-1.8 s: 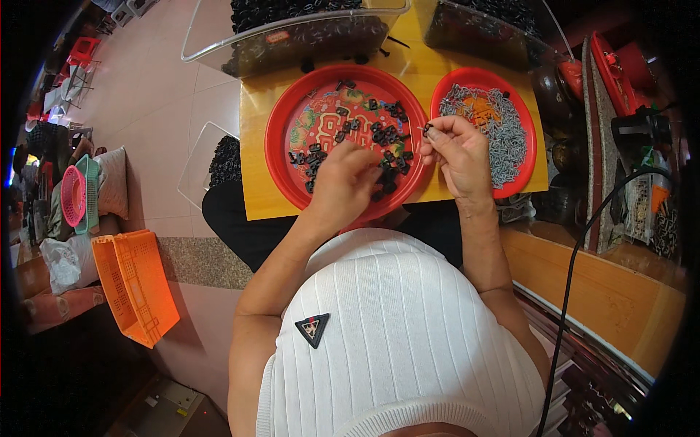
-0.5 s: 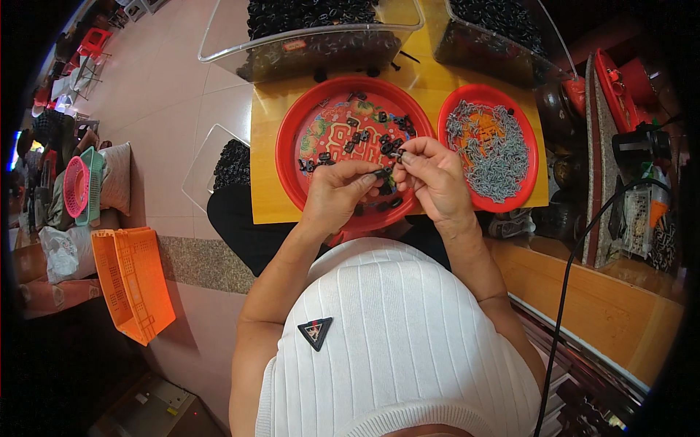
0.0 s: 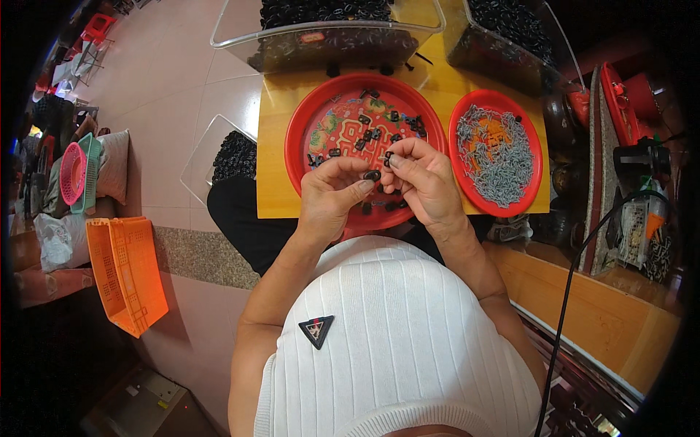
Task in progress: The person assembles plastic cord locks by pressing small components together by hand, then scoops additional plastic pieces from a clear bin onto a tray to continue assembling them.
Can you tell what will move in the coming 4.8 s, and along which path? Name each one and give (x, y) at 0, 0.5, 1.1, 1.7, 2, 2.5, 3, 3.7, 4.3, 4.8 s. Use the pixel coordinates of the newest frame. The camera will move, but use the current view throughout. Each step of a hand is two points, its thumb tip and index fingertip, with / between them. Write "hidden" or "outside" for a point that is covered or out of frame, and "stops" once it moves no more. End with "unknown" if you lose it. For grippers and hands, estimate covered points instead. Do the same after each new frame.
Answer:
black cord lock plunger: (388, 158) (371, 170) (374, 170) (377, 174) (376, 176) (377, 172) (377, 174) (376, 177) (372, 176) (374, 185)
black cord lock housing: (372, 176) (358, 172) (355, 175) (359, 179) (359, 179) (354, 178) (359, 179) (365, 181) (363, 180) (366, 185)
left hand: (370, 183)/(368, 166) (354, 174)/(353, 158) (351, 185)/(352, 163) (358, 187)/(357, 167) (357, 188)/(356, 168) (348, 187)/(351, 165) (353, 189)/(354, 167) (363, 189)/(362, 169) (361, 187)/(362, 169) (366, 191)/(368, 174)
right hand: (397, 158)/(391, 150) (381, 169)/(374, 163) (376, 171)/(375, 166) (380, 175)/(379, 170) (377, 176)/(378, 172) (380, 173)/(380, 170) (378, 177)/(379, 174) (377, 178)/(378, 173) (373, 177)/(372, 176) (379, 183)/(374, 176)

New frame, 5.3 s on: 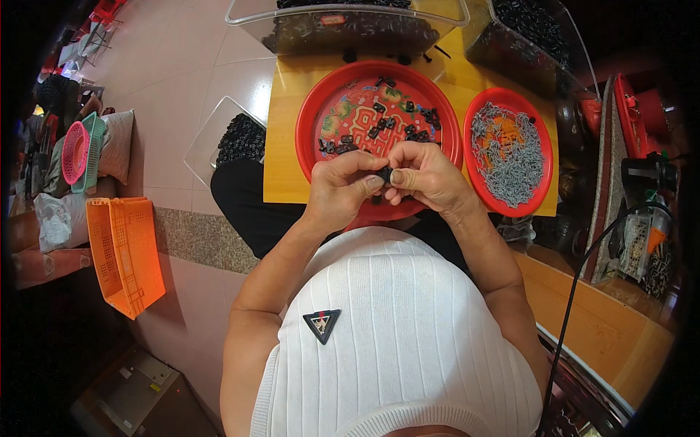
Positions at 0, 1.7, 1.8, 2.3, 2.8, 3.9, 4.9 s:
right hand: (392, 173)/(393, 171) (554, 24)/(544, 31) (555, 44)/(547, 49) (426, 148)/(421, 139) (408, 138)/(405, 127) (398, 165)/(400, 160) (401, 172)/(400, 165)

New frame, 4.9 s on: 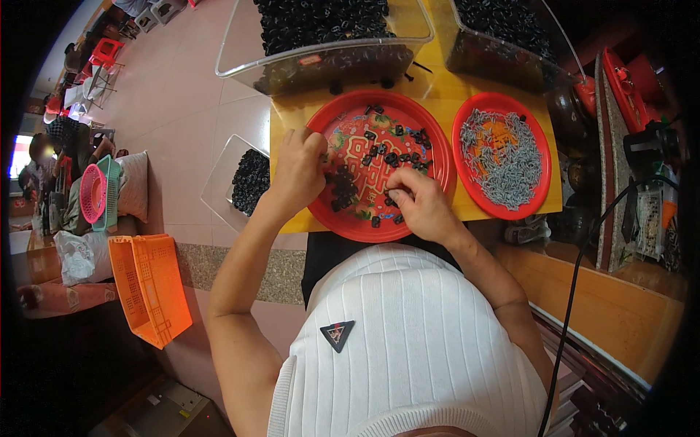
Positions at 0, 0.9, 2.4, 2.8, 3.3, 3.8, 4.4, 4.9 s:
black cord lock plunger: hidden (389, 183) (378, 191) (386, 193) (419, 174) (410, 174) (378, 189) (380, 191)
black cord lock housing: hidden hidden hidden hidden hidden (365, 164) (355, 193) (358, 197)
left hand: (319, 158)/(323, 149) (360, 192)/(359, 183) (366, 195)/(362, 188) (378, 197)/(377, 192) (384, 164)/(393, 144) (361, 173)/(366, 161) (349, 200)/(353, 178) (356, 203)/(359, 188)
right hand: (396, 192)/(394, 185) (391, 187)/(388, 180) (379, 194)/(379, 196) (387, 197)/(387, 196) (422, 175)/(419, 177) (417, 172)/(413, 170) (381, 190)/(381, 190) (387, 189)/(385, 189)

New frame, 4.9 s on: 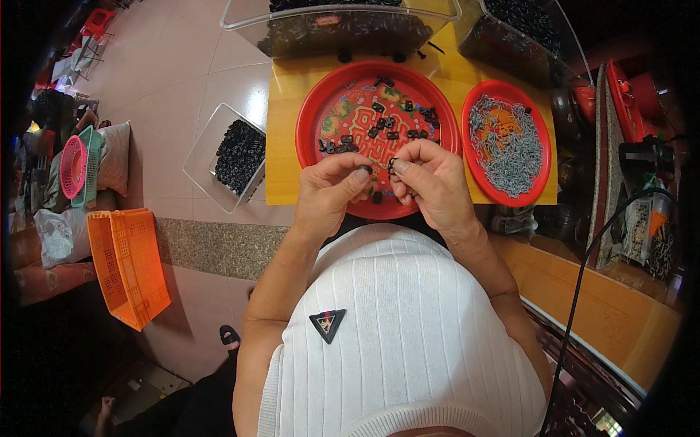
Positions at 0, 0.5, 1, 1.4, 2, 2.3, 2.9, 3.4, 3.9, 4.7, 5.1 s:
black cord lock plunger: (392, 165) (393, 170) (392, 173) (395, 174) (390, 177) (388, 181) (397, 184) (395, 171) (397, 171) hidden hidden
black cord lock housing: (365, 169) (370, 171) (374, 175) (376, 179) (381, 180) (379, 180) (390, 185) (389, 171) (391, 170) hidden hidden
left hand: (364, 176)/(367, 161) (368, 181)/(371, 157) (375, 187)/(376, 162) (379, 188)/(380, 166) (381, 190)/(384, 169) (378, 190)/(381, 168) (391, 193)/(399, 174) (389, 181)/(391, 157) (388, 184)/(390, 160) (245, 181)/(253, 186) (255, 181)/(262, 189)
right hand: (400, 163)/(397, 163) (397, 167)/(396, 168) (396, 172)/(396, 171) (396, 175)/(397, 174) (392, 178)/(393, 178) (393, 180)/(389, 172) (399, 181)/(392, 175) (414, 160)/(401, 166) (403, 169)/(399, 176) (520, 111)/(523, 107) (543, 129)/(542, 133)

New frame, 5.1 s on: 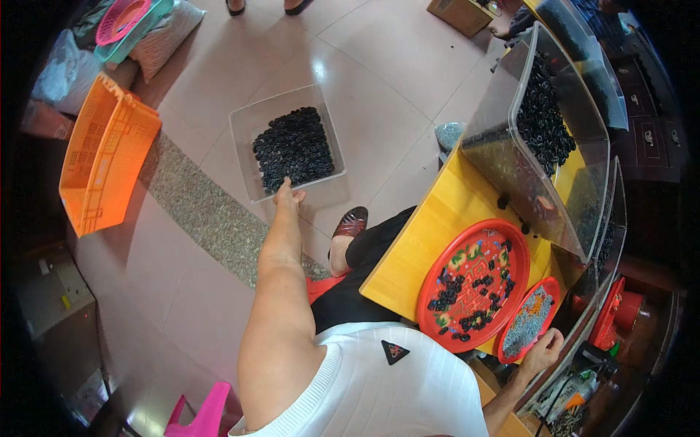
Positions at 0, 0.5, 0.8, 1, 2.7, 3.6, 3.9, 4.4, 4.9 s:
small clear bin of black cord locks: (288, 143) (359, 145) (395, 156) (394, 157) hidden hidden hidden hidden hidden
handful of black plastic pieces: hidden hidden hidden hidden hidden (533, 89) (530, 74) (549, 82) (620, 280)
left hand: (289, 177)/(289, 187) (338, 185)/(339, 183) (375, 194)/(372, 193) (377, 193)/(374, 195) unknown
right hand: (553, 331)/(549, 331) (546, 333)/(542, 334) (537, 338)/(534, 338) (533, 336)/(529, 336) (527, 331)/(529, 329) (553, 94)/(549, 104) (530, 87)/(523, 89) (547, 85)/(522, 84) (638, 264)/(631, 232)

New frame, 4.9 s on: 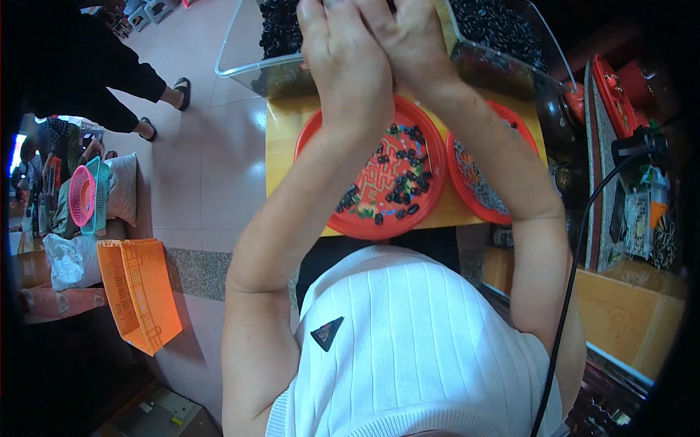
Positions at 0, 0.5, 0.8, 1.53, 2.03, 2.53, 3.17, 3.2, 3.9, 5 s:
handful of black plastic pieces: (366, 16) (383, 153) (387, 166) (386, 160) (401, 154) (388, 160) stops
left hand: outside (362, 140)/(370, 127) (363, 175)/(366, 156) (368, 184)/(359, 157) (389, 165)/(373, 137) (336, 156)/(345, 138) (367, 213)/(369, 191) (366, 215)/(368, 194) (367, 229)/(367, 213) (313, 176)/(314, 167)
right hand: outside (382, 120)/(377, 118) (394, 130)/(386, 130) (415, 183)/(414, 170) (418, 182)/(415, 170) (466, 158)/(465, 146) (485, 138)/(484, 134) (476, 138)/(475, 133) (379, 188)/(378, 182) (343, 182)/(337, 173)

